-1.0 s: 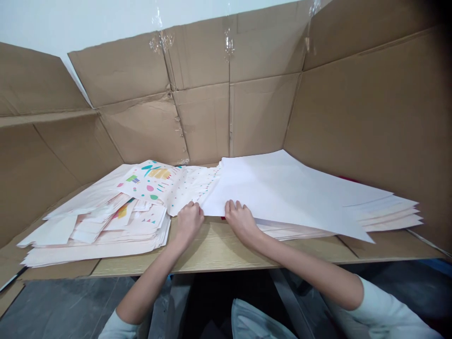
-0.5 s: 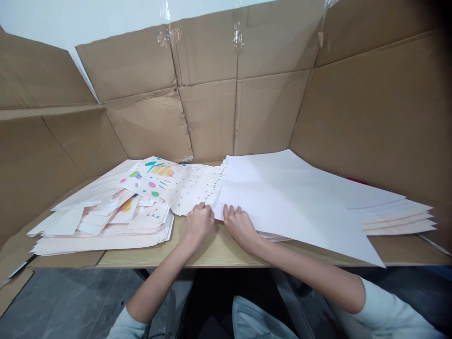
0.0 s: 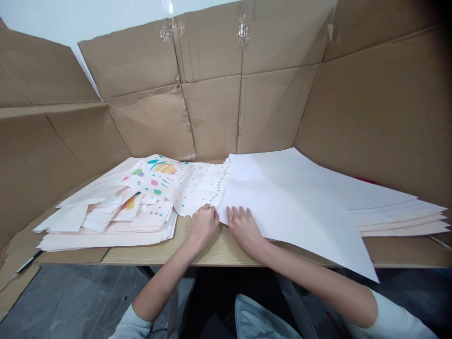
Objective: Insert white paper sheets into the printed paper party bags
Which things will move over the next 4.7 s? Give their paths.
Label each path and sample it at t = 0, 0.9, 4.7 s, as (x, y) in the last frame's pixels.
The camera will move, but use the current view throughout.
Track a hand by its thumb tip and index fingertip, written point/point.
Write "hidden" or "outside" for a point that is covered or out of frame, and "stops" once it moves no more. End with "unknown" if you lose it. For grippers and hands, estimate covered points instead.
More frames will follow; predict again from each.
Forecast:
white paper sheet: (282, 200) (296, 211) (273, 207)
left hand: (215, 212)/(214, 216) (224, 194)/(225, 194) unknown
right hand: (234, 218)/(227, 207) (243, 234)/(231, 223) (237, 174)/(239, 174)

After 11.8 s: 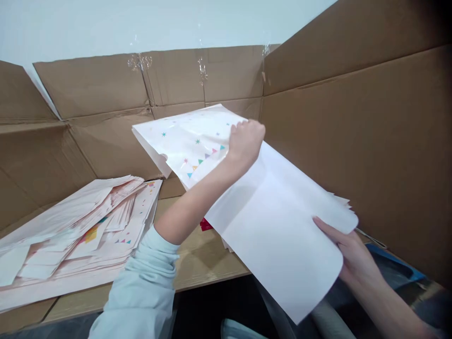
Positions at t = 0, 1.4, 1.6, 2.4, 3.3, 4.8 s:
printed birthday paper bag: (189, 141) (199, 195) (200, 196) (200, 195) (201, 193) (190, 195)
white paper sheet: (272, 217) (274, 247) (262, 249) (258, 244) (234, 221) (215, 225)
left hand: (248, 137)/(251, 139) (232, 204)/(237, 202) (234, 208)/(239, 208) (228, 203)/(233, 198) (227, 203)/(237, 195) (209, 199)/(216, 190)
right hand: (310, 221)/(312, 205) (302, 247)/(300, 235) (285, 246)/(285, 235) (280, 247)/(282, 236) (239, 217)/(239, 211) (213, 232)/(221, 221)

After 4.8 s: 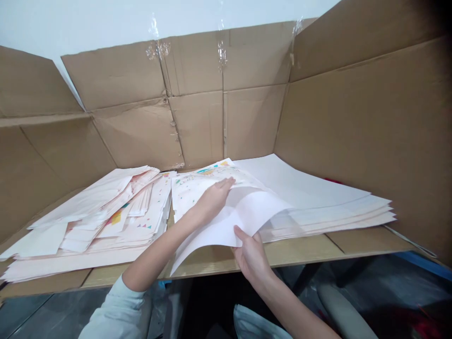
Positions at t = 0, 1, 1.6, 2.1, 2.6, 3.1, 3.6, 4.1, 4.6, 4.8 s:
printed birthday paper bag: (208, 186) (210, 188) (212, 187) (215, 192) (214, 193) (212, 196) (212, 196) (213, 199) (211, 199) (208, 200)
white paper sheet: (233, 217) (220, 224) (219, 226) (225, 225) (223, 229) (224, 233) (218, 233) (221, 235) (217, 230) (212, 232)
left hand: (227, 191)/(235, 182) (219, 208)/(225, 200) (204, 211)/(217, 203) (173, 224)/(185, 207) unknown
right hand: (232, 223)/(240, 213) (219, 223)/(228, 213) (221, 224)/(231, 217) (232, 222)/(241, 216) (231, 227)/(240, 219) (226, 229)/(235, 221) (193, 240)/(198, 226) (196, 238)/(201, 228) (191, 229)/(191, 233) (196, 231)/(198, 232)

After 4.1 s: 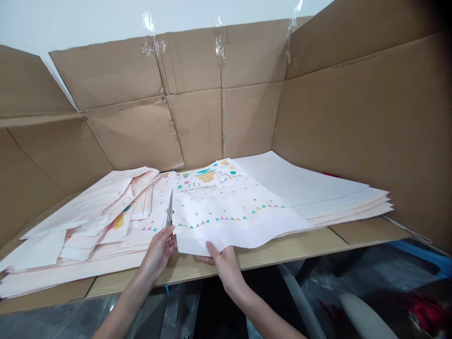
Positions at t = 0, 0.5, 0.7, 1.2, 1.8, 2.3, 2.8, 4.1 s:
white paper sheet: (230, 234) (225, 229) (220, 232) (232, 236) (241, 226) (244, 229) stops
left hand: (178, 227)/(176, 229) (178, 232)/(175, 237) (172, 232)/(167, 241) (226, 230)/(233, 218) (224, 217)/(226, 217) (225, 225)/(227, 229) (221, 229)/(227, 228) (220, 237)/(229, 219)
right hand: (205, 239)/(208, 228) (199, 229)/(198, 234) (204, 232)/(206, 232) (233, 232)/(234, 219) (229, 231)/(232, 221) (224, 230)/(224, 225) (223, 229)/(222, 224) (221, 221)/(223, 216)

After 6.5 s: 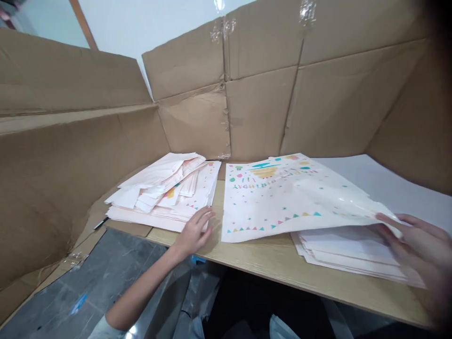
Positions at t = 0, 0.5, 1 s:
left hand: (211, 227)/(216, 215) (181, 203)/(181, 199) (192, 197)/(191, 180)

